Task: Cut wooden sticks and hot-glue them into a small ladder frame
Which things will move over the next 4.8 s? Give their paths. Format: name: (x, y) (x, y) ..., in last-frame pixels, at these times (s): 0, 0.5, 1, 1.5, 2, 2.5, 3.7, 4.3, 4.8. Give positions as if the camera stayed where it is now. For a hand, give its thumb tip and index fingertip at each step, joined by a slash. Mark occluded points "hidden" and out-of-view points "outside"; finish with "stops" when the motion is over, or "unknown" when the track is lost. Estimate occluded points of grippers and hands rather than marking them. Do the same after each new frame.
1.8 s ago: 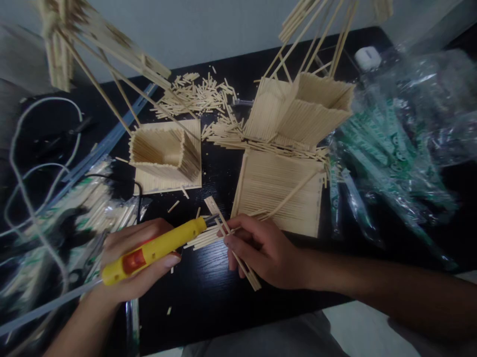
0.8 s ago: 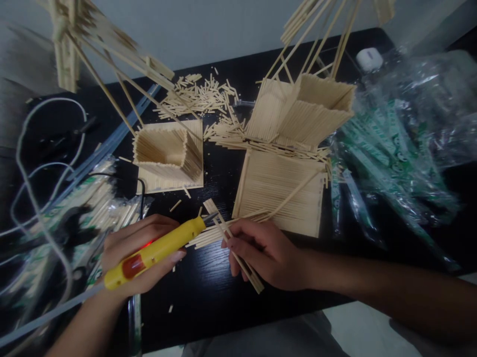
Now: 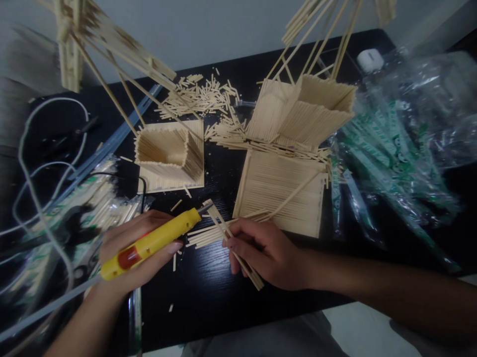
yellow hot glue gun: (151, 243) (146, 244) (142, 251) (145, 246) (146, 247) (143, 247) (139, 246) (148, 257) (153, 251)
left hand: (181, 239)/(176, 235) (176, 239)/(173, 235) (173, 250)/(171, 244) (174, 248)/(170, 236) (176, 245)/(171, 238) (170, 244)/(168, 240) (167, 243)/(165, 236) (180, 261)/(173, 254) (185, 255)/(177, 243)

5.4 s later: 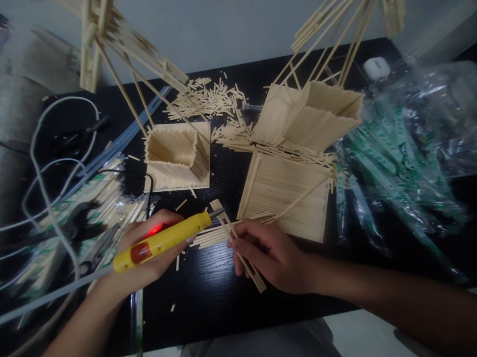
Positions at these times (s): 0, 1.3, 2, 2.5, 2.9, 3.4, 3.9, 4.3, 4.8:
left hand: (191, 235)/(183, 230) (188, 228)/(180, 229) (189, 234)/(180, 240) (187, 231)/(180, 235) (187, 230)/(177, 238) (185, 229)/(176, 235) (183, 232)/(178, 234) (185, 237)/(184, 239) (184, 233)/(178, 237)

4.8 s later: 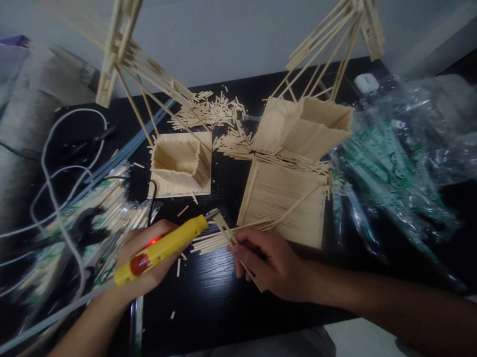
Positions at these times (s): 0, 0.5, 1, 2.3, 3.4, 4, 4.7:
yellow hot glue gun: (161, 249) (155, 250) (156, 246) (153, 254) (159, 260) (157, 253) (159, 257)
small wooden stick ladder frame: (238, 251) (238, 251) (239, 250) (242, 258) (246, 260) (249, 259) (255, 261)
right hand: (232, 248)/(236, 264) (233, 249)/(238, 266) (232, 248)/(237, 264) (234, 248)/(236, 265) (240, 243)/(239, 261) (238, 240)/(240, 260) (242, 242)/(250, 264)

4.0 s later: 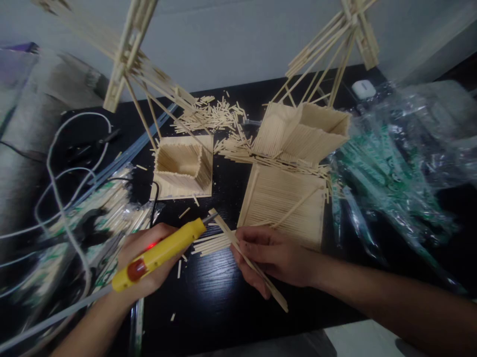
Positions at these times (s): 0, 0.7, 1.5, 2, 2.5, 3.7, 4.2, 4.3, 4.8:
yellow hot glue gun: (159, 254) (160, 258) (168, 263) (162, 258) (160, 254) (156, 258) (164, 254) (169, 259) (168, 259)
small wooden stick ladder frame: (249, 261) (255, 262) (233, 237) (235, 237) (236, 235) (235, 232) (235, 233) stops
left hand: (184, 240)/(179, 244) (183, 241)/(178, 242) (186, 248)/(187, 247) (177, 241)/(179, 240) (177, 240)/(176, 239) (173, 240)/(173, 241) (175, 238)/(178, 238) (179, 244)/(185, 244) (181, 245)/(185, 245)
right hand: (239, 242)/(240, 261) (243, 243)/(250, 265) (235, 252)/(232, 255) (238, 249)/(222, 234) (239, 246)/(223, 226) (241, 243)/(224, 227) (241, 243)/(229, 244) (240, 244)/(233, 252) (240, 240)/(238, 257)

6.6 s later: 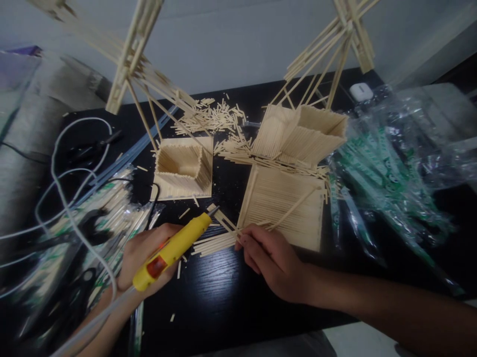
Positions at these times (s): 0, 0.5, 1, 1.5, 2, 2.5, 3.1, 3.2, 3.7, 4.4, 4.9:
yellow hot glue gun: (172, 251) (152, 233) (160, 245) (162, 244) (160, 245) (154, 249) (139, 227) (138, 230) (143, 237) stops
small wooden stick ladder frame: (232, 229) (239, 233) (239, 235) (238, 237) (240, 234) (238, 228) (238, 230) (237, 231) (237, 237) (234, 238) (234, 239)
left hand: (179, 240)/(183, 240) (174, 222)/(159, 236) (182, 232)/(172, 238) (183, 234)/(173, 241) (182, 237)/(173, 240) (181, 235)/(173, 237) (129, 241)/(167, 236) (124, 244)/(167, 241) (136, 248)/(168, 222) (139, 246)/(169, 221) (139, 248)/(170, 230)
right hand: (242, 236)/(242, 255) (231, 253)/(234, 250) (234, 252)/(230, 249) (233, 253)/(227, 249) (234, 251)/(227, 246) (244, 241)/(228, 251) (243, 242)/(234, 250) (243, 244)/(234, 251) (242, 250)/(231, 255) stops

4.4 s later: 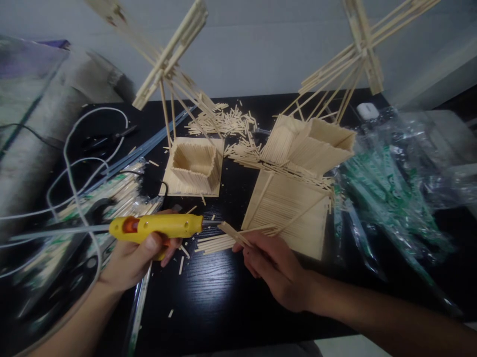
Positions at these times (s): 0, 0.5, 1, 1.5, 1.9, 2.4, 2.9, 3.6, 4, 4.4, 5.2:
yellow hot glue gun: (157, 227) (157, 228) (157, 227) (162, 235) (163, 242) (167, 243) (166, 241) (173, 248) (167, 234) (154, 231) (170, 237)
left hand: (153, 235)/(180, 215) (153, 237)/(181, 223) (154, 237)/(181, 219) (160, 259)/(187, 243) (172, 266)/(196, 241) (185, 262)/(190, 247) (188, 263)/(191, 244) (193, 272)/(197, 247) (189, 245)/(191, 237) (177, 237)/(181, 226) (198, 243)/(192, 234)
right hand: (245, 250)/(235, 256) (246, 252)/(235, 257) (249, 247)/(237, 254) (246, 251)/(237, 258) (248, 248)/(239, 258) (245, 248)/(237, 261) (245, 248)/(238, 260) (245, 247)/(239, 261) (248, 240)/(238, 258) (242, 242)/(240, 255) (242, 242)/(243, 256)

